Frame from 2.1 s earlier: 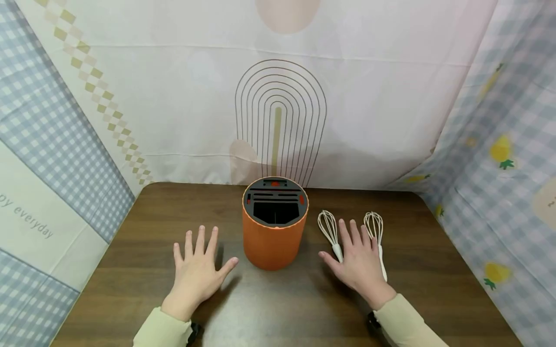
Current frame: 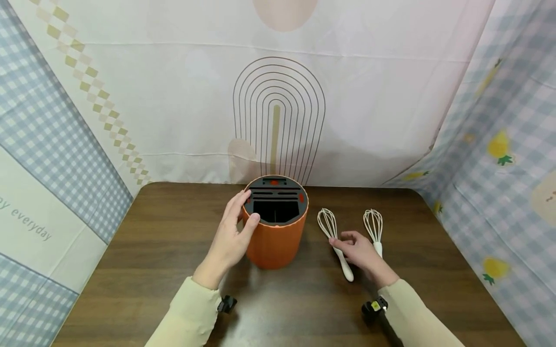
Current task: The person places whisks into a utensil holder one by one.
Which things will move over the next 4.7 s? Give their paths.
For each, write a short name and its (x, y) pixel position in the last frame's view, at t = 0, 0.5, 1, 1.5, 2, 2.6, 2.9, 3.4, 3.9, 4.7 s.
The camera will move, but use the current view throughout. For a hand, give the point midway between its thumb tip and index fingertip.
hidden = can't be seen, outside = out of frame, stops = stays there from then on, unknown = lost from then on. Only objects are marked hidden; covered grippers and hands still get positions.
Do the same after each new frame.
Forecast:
white whisk: (333, 240) (333, 240) (333, 240) (334, 240) (335, 239) (335, 227) (337, 218) (340, 201) (341, 185) (330, 170)
right hand: (337, 236) (339, 244) (337, 245) (337, 247) (337, 246) (336, 232) (338, 224) (341, 208) (339, 194) (322, 181)

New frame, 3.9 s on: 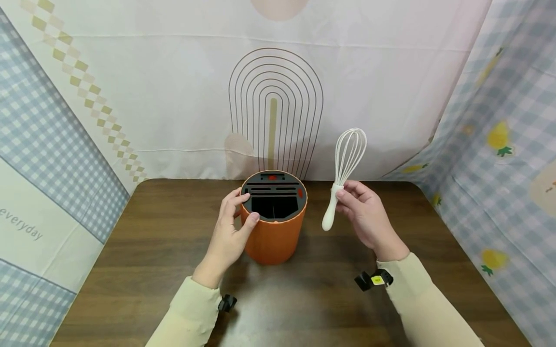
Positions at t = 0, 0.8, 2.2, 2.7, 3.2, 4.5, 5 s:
white whisk: (341, 179) (329, 165) (270, 194) (266, 202) (265, 210) stops
right hand: (338, 189) (321, 176) (273, 201) (271, 208) (273, 201) (342, 199) (377, 214)

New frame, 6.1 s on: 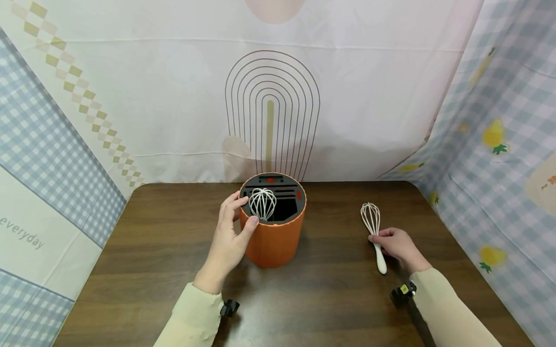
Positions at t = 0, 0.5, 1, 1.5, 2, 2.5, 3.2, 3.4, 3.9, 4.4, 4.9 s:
white whisk: (375, 234) (375, 234) (370, 231) (361, 207) (360, 184) (356, 169) (323, 171) (314, 176) (302, 186) (299, 196) (300, 204)
right hand: (374, 237) (374, 238) (369, 234) (357, 211) (352, 190) (349, 174) (316, 177) (308, 181) (299, 190) stops

